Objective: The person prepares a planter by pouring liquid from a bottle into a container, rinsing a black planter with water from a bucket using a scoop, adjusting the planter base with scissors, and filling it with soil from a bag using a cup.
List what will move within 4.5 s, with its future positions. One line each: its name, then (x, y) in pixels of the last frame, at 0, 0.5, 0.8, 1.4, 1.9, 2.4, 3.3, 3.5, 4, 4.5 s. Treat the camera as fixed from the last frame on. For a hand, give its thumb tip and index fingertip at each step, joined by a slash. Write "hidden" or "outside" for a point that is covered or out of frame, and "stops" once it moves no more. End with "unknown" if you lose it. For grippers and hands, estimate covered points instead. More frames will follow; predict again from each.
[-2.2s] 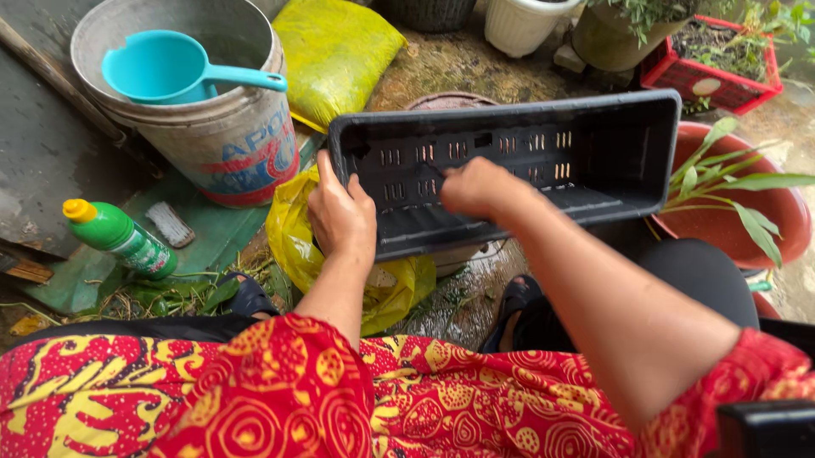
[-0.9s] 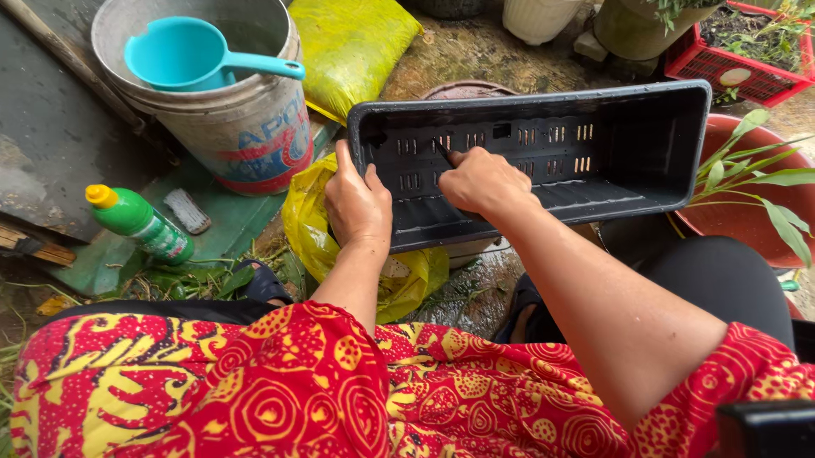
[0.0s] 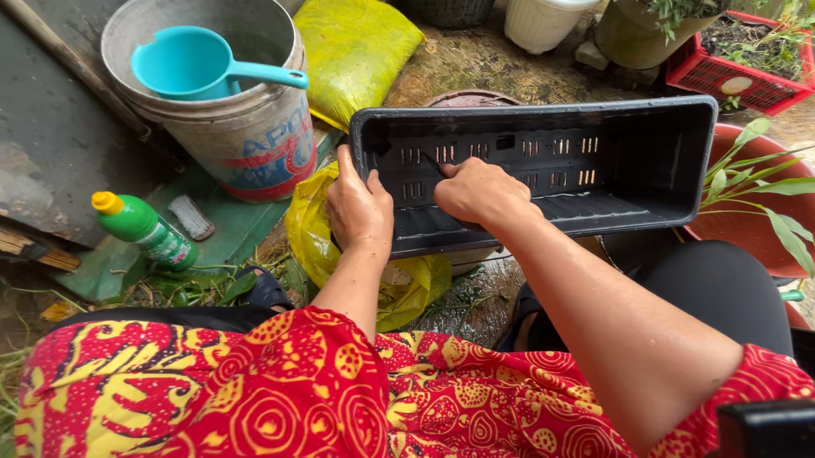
black-handled scissors: (444, 173) (455, 165) (457, 180) (527, 196) (527, 196) (518, 201) (458, 198) (445, 179) (429, 196) (440, 195)
right hand: (456, 194)/(446, 167) (464, 188)/(455, 162) (467, 200)/(471, 181) (178, 268)/(177, 249) (365, 186)/(335, 151) (515, 211)/(521, 185) (473, 199)/(441, 180) (460, 187)/(430, 161) (429, 175)/(426, 167) (437, 197)/(422, 185)

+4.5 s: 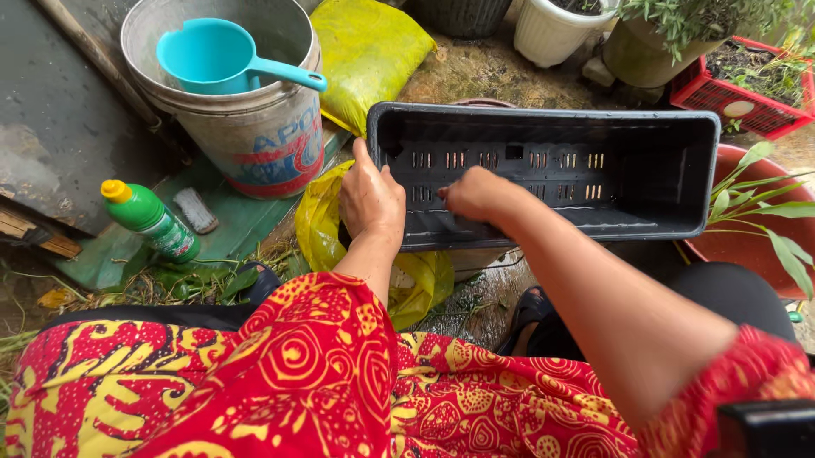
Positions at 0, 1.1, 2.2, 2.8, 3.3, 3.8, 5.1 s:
black-handled scissors: (452, 200) (447, 196) (445, 200) (425, 264) (444, 228) (449, 204) (448, 200)
right hand: (448, 201)/(433, 189) (452, 187)/(438, 165) (443, 202)/(440, 188) (357, 235)/(418, 200) (393, 211)/(456, 185) (410, 212)/(451, 175) (440, 178)/(447, 182)

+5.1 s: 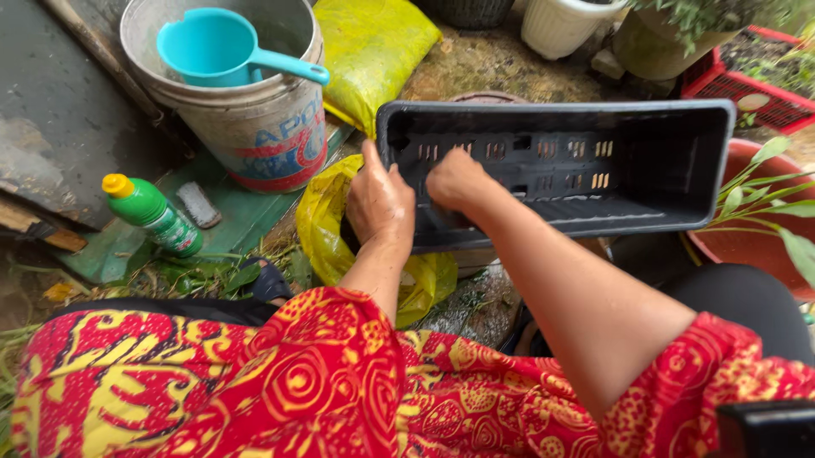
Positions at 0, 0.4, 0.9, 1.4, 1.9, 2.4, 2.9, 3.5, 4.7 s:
black rectangular planter: (554, 172) (541, 168) (543, 168) (546, 172) (545, 168) (543, 163) (537, 144) (519, 163) (553, 185)
black-handled scissors: (448, 197) (455, 187) (441, 190) (461, 200) (447, 218) (469, 219) (639, 211) (630, 213) (600, 209)
left hand: (395, 170)/(372, 148) (392, 171)/(369, 148) (392, 172)/(369, 149) (394, 170)/(371, 148) (392, 169)/(368, 145) (393, 162)/(370, 137) (391, 147)/(366, 112) (481, 125)/(492, 95) (504, 138)/(508, 141)
right hand: (441, 175)/(448, 180) (443, 175)/(448, 178) (442, 173)/(438, 170) (455, 184)/(460, 187) (442, 203)/(444, 196) (458, 209)/(457, 208) (571, 209)/(576, 177) (582, 230)/(573, 210) (566, 208)/(574, 202)

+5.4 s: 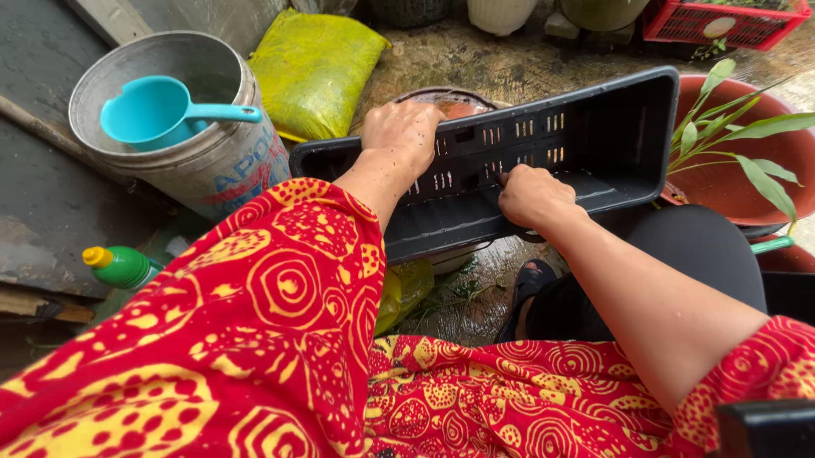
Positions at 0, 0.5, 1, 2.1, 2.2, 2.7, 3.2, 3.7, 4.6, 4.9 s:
black rectangular planter: (486, 165) (487, 171) (489, 170) (476, 134) (473, 134) (457, 155) (457, 155) (457, 155) (451, 151) (455, 133)
black-handled scissors: (512, 201) (519, 212) (478, 222) (750, 221) (743, 222) (712, 216) stops
open yellow plastic bag of soil: (395, 293) (395, 293) (395, 293) (395, 293) (395, 293) (395, 293) (395, 293) (309, 290) (322, 279) (330, 270)
left hand: (424, 129)/(440, 123) (417, 135)/(442, 121) (354, 143)/(375, 120) (345, 127)/(340, 90) (317, 125)/(306, 94) (253, 261)/(249, 245) (266, 254)/(267, 239) (288, 255)/(274, 241) (316, 285)/(303, 298) (319, 285)/(319, 286)
right hand: (505, 193)/(508, 186) (504, 196)/(515, 190) (472, 204)/(472, 197) (738, 217)/(750, 216) (727, 213)/(739, 207) (719, 190)/(733, 183) (667, 101)/(669, 87) (379, 74)/(370, 60) (453, 164)/(455, 196) (447, 159)/(445, 170)

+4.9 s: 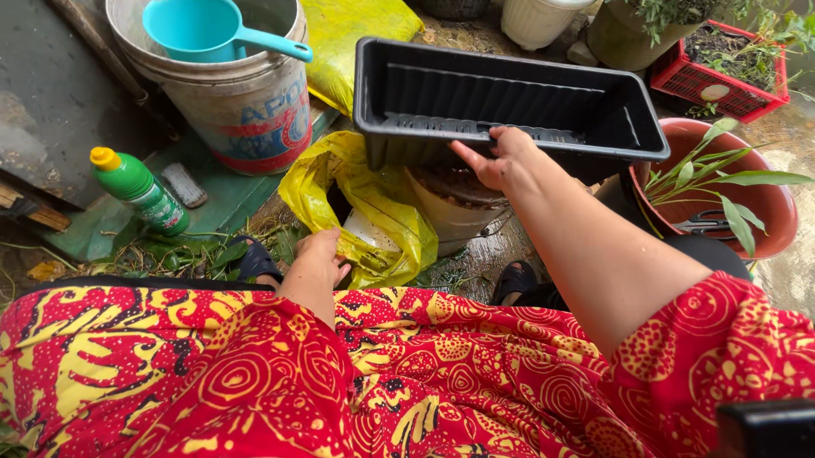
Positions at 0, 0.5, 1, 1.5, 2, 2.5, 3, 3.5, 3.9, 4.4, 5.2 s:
black rectangular planter: (506, 108) (502, 114) (512, 109) (512, 109) (512, 109) (512, 109) (512, 109) (512, 109) (512, 109) (512, 109) (500, 90)
open yellow plastic bag of soil: (359, 211) (361, 212) (372, 213) (372, 221) (373, 216) (373, 216) (373, 216) (373, 216) (364, 221) (379, 228) (371, 222)
left hand: (337, 229)/(333, 231) (343, 223)/(332, 225) (360, 176)/(318, 157) (370, 153)/(335, 138) (341, 167)/(324, 145) (358, 131)/(344, 116) (361, 169)/(352, 154) (319, 205)/(261, 213) (317, 227)/(321, 234) (307, 218)/(321, 242) (317, 212)/(307, 226)
right hand: (493, 130)/(484, 142) (479, 134)/(463, 156) (607, 11)/(535, 44) unknown

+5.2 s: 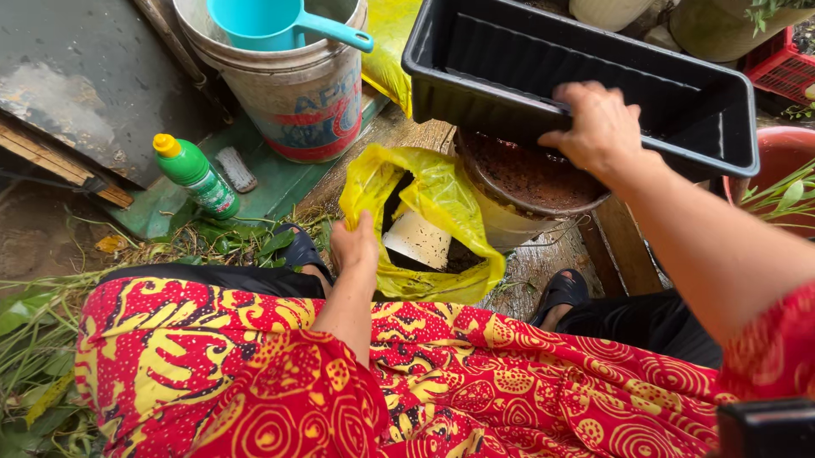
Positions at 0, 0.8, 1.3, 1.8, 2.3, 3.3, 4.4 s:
open yellow plastic bag of soil: (420, 225) (424, 224) (422, 226) (419, 231) (425, 236) (454, 238) (454, 238)
white plastic cup: (418, 239) (412, 225) (409, 223) (414, 234) (423, 245) (532, 164) (521, 9)
left hand: (365, 212)/(353, 225) (389, 217)/(337, 220) (378, 228)/(366, 221) (380, 231)/(380, 222) (383, 227)/(383, 222) (398, 157)/(361, 141) (410, 60)/(404, 43)
right hand: (546, 128)/(559, 97) (422, 265)/(416, 192) (416, 259)/(405, 197) (419, 252)/(417, 210) (437, 250)/(423, 229) (581, 191)/(529, 147) (501, 76)/outside

